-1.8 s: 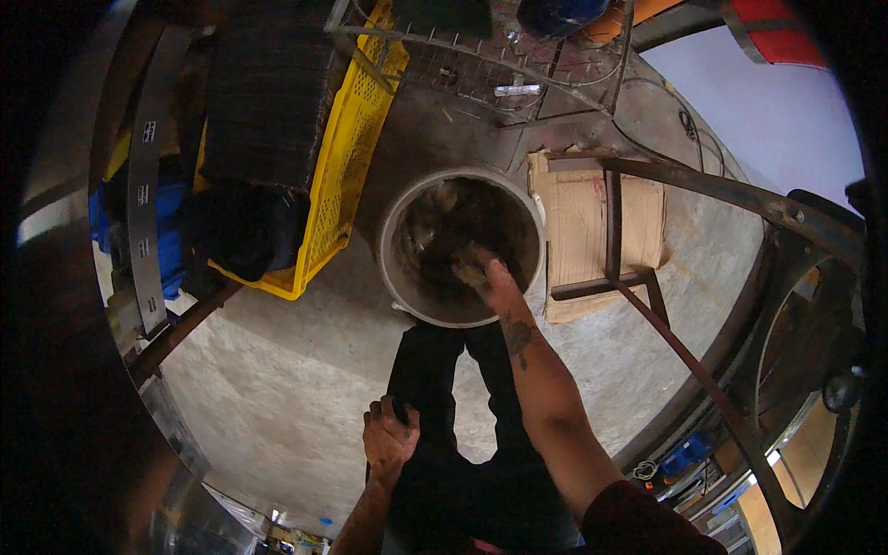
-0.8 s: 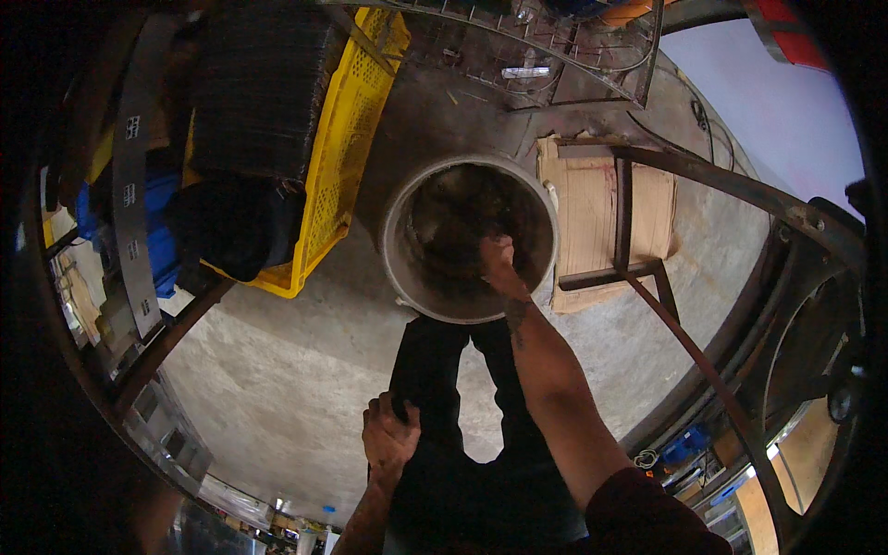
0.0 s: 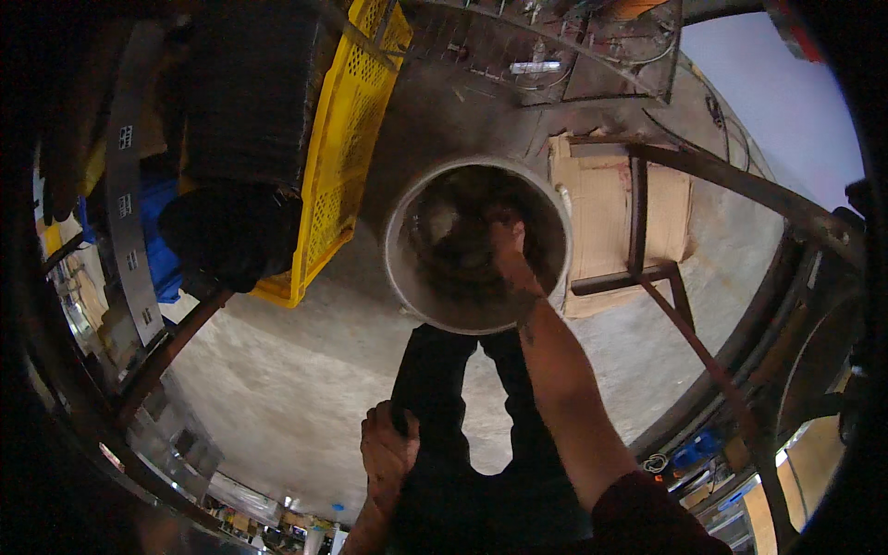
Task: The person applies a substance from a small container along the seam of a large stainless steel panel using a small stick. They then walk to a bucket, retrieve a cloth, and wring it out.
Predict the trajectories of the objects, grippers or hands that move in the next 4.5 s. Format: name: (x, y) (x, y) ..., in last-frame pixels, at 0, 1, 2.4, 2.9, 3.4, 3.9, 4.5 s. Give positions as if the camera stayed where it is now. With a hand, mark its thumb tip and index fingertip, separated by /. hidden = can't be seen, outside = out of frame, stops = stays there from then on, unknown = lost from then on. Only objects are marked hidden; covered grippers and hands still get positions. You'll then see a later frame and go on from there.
beige cloth rag: (497, 218) (474, 283) (472, 282) (478, 260) (478, 278) (473, 264) (470, 259)
left hand: (406, 416)/(391, 407) (464, 310)/(464, 275) (482, 227)/(477, 232) (465, 223)/(458, 217) (477, 225)/(493, 208) (480, 211)/(486, 206) (447, 224)/(438, 209)
right hand: (488, 229)/(485, 215) (500, 263)/(481, 262) (457, 274)/(448, 284) (462, 266)/(476, 246) (467, 255)/(449, 273) (451, 274)/(451, 278) (456, 279)/(476, 249)

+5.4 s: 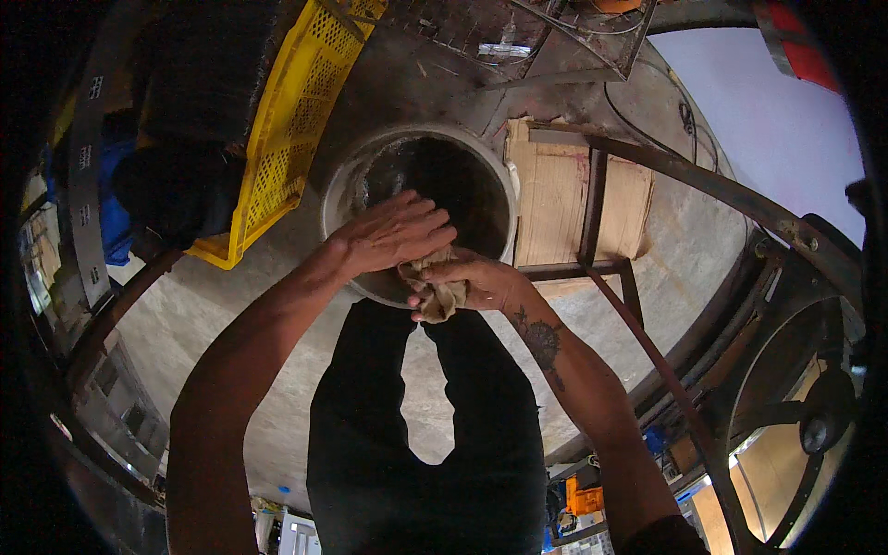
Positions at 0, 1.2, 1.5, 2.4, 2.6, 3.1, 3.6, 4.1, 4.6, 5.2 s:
beige cloth rag: (436, 282) (437, 239) (440, 275) (430, 256) (432, 243) (441, 272) (432, 283) (439, 252) (418, 291) (420, 277)
left hand: (418, 246)/(445, 232) (424, 250)/(443, 205) (442, 260)/(487, 238) (437, 277)/(432, 279) (421, 253)/(431, 218) (423, 258)/(444, 232) (433, 300)/(424, 300) (430, 262)/(441, 213) (411, 275)/(441, 251) (424, 289)/(423, 291)
right hand: (416, 267)/(415, 273) (437, 261)/(432, 246) (426, 281)/(431, 295) (434, 241)/(433, 223) (432, 260)/(432, 238) (415, 292)/(426, 295) (433, 271)/(435, 252) (433, 266)/(439, 254) (397, 309)/(423, 314) (425, 273)/(423, 245)

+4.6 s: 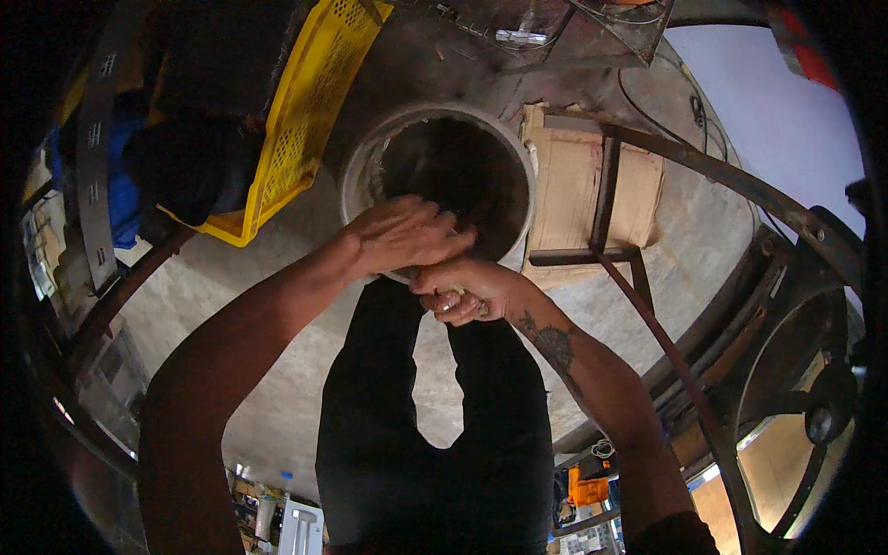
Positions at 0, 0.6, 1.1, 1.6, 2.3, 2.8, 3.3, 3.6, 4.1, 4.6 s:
beige cloth rag: (433, 272) (433, 259) (440, 258) (447, 247) (450, 246) (441, 267) (438, 251) (436, 242) (432, 297) (421, 289)
left hand: (425, 257)/(454, 232) (437, 271)/(436, 273) (451, 274)/(442, 277) (462, 260)/(463, 251) (428, 254)/(461, 184) (424, 263)/(444, 242) (450, 267)/(441, 273) (445, 254)/(439, 247) (418, 309)/(405, 285) (421, 312)/(404, 290)
right hand: (413, 289)/(439, 294) (438, 256)/(436, 227) (445, 263)/(444, 235) (452, 242)/(450, 218) (442, 287)/(464, 288) (418, 307)/(430, 308) (445, 263)/(447, 226) (445, 259)/(441, 214) (434, 193)/(434, 178) (452, 212)/(449, 196)

